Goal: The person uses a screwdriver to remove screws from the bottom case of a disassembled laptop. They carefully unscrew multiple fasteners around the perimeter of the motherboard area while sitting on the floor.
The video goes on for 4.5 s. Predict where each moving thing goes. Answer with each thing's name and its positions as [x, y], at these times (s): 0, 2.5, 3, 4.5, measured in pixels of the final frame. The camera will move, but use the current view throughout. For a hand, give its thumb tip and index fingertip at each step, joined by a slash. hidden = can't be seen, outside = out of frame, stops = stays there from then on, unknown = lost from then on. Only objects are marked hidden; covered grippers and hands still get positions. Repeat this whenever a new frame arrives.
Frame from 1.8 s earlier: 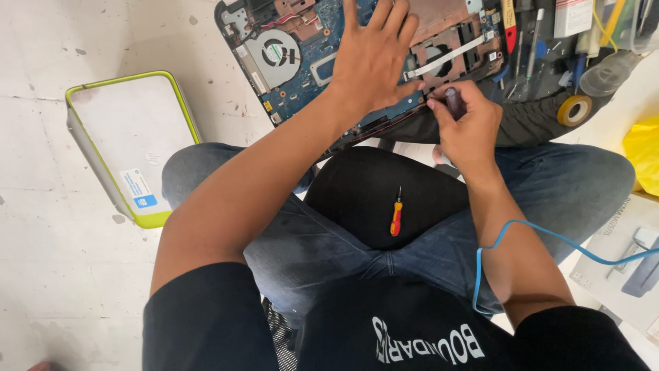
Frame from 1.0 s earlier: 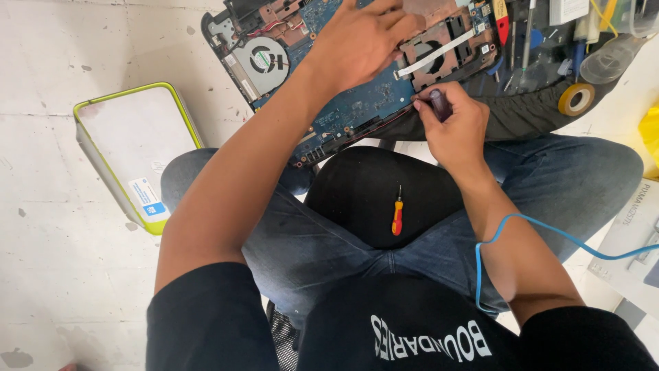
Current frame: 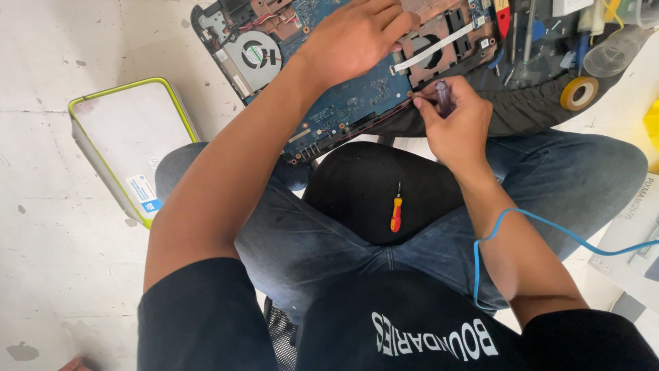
screwdriver with translucent purple handle: [444, 98] [394, 107] [346, 196] [386, 144]
left hand: [397, 42]/[410, 24] [251, 102]/[242, 101] [330, 184]/[331, 174] [330, 172]/[334, 164]
right hand: [417, 98]/[428, 93] [371, 117]/[371, 101] [330, 185]/[319, 183] [387, 134]/[389, 125]

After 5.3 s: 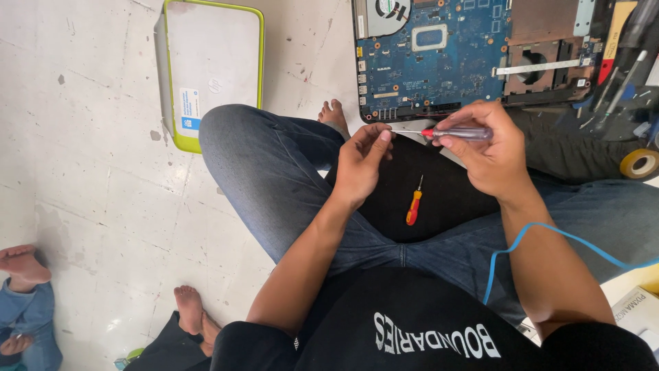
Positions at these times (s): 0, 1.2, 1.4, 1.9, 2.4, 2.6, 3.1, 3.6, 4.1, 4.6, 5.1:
screwdriver with translucent purple handle: [453, 133] [418, 142] [420, 141] [419, 137] [413, 139] [411, 138] [402, 126] [392, 116] [394, 118] [401, 113] [386, 120]
tiny screw: [391, 131] [380, 115] [378, 114] [375, 116] [372, 115] [372, 116] hidden hidden hidden hidden hidden
left hand: [387, 134]/[391, 130] [358, 121]/[357, 115] [355, 122]/[348, 111] [366, 120]/[352, 106] [368, 116]/[354, 102] [369, 115]/[354, 102] [366, 116]/[356, 102] [396, 122]/[360, 100] [396, 109]/[370, 94] [393, 106]/[371, 94] [387, 110]/[365, 95]
right hand: [443, 137]/[454, 120] [409, 145]/[406, 129] [409, 141]/[407, 126] [411, 137]/[408, 124] [406, 137]/[402, 125] [404, 138]/[401, 126] [397, 128]/[394, 113] [394, 119]/[395, 112] [402, 124]/[399, 110] [402, 124]/[410, 102] [393, 125]/[410, 121]

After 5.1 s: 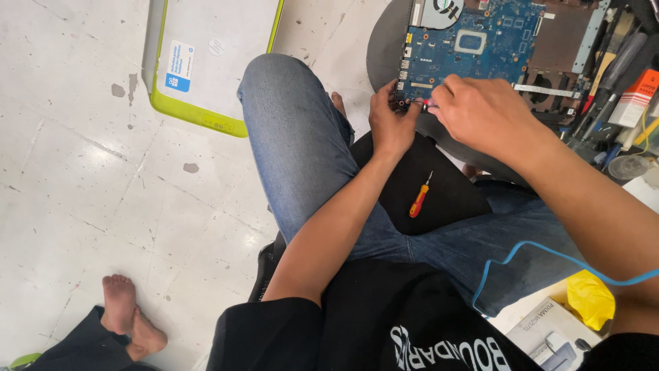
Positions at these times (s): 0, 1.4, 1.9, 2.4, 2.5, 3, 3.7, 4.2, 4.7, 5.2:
screwdriver with translucent purple handle: [429, 103] [442, 92] stops
left hand: [417, 99]/[394, 82] [414, 84]/[404, 85] stops
right hand: [436, 109]/[453, 107] [457, 92]/[456, 81] [463, 88]/[464, 78] [465, 88]/[466, 80] [458, 90]/[467, 84] [444, 97]/[462, 91] [445, 91]/[461, 88] [449, 94]/[457, 83] [443, 96]/[455, 88] [439, 97]/[458, 87]

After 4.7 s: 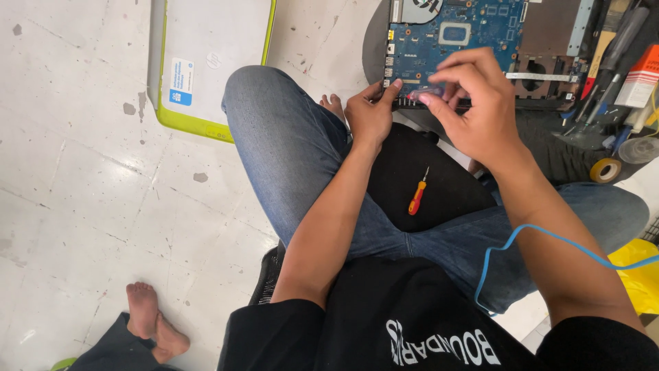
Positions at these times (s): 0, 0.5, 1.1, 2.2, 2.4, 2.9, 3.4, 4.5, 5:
screwdriver with translucent purple handle: [425, 94] [426, 92] [445, 86] [517, 126] [548, 128] [609, 152] [588, 148] [529, 145] [560, 127]
tiny screw: hidden hidden hidden hidden hidden hidden hidden [491, 139] [477, 128]
left hand: [399, 81]/[390, 81] [399, 81]/[388, 82] [397, 80]/[384, 81] [469, 128]/[489, 70] [466, 113]/[490, 87] [470, 107]/[489, 91] [474, 104]/[488, 90] [485, 143]/[479, 140] [478, 125]/[476, 122]
right hand: [423, 93]/[434, 84] [419, 95]/[437, 83] [461, 84]/[467, 68] [490, 125]/[513, 97] [526, 118]/[543, 105] [596, 139]/[599, 135] [578, 135]/[581, 136] [502, 134]/[502, 130] [569, 126]/[562, 114]

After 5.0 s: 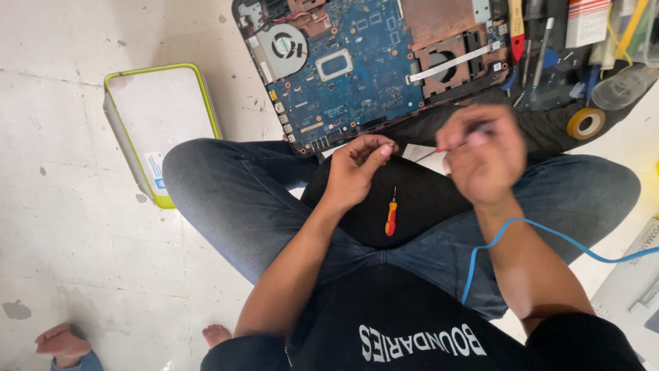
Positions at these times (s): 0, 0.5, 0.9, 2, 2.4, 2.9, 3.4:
screwdriver with translucent purple handle: [463, 138] [459, 140] [459, 141] [448, 144] [448, 132] [492, 21] outside
left hand: [393, 148]/[394, 141] [403, 158]/[405, 150] [404, 157]/[405, 150] [400, 156]/[401, 152] [392, 145]/[391, 140] [402, 51]/[402, 41] outside
right hand: [470, 135]/[462, 122] [495, 135]/[499, 129] [490, 141]/[493, 134] [456, 143]/[448, 122] [440, 136]/[460, 98] [476, 19]/outside outside

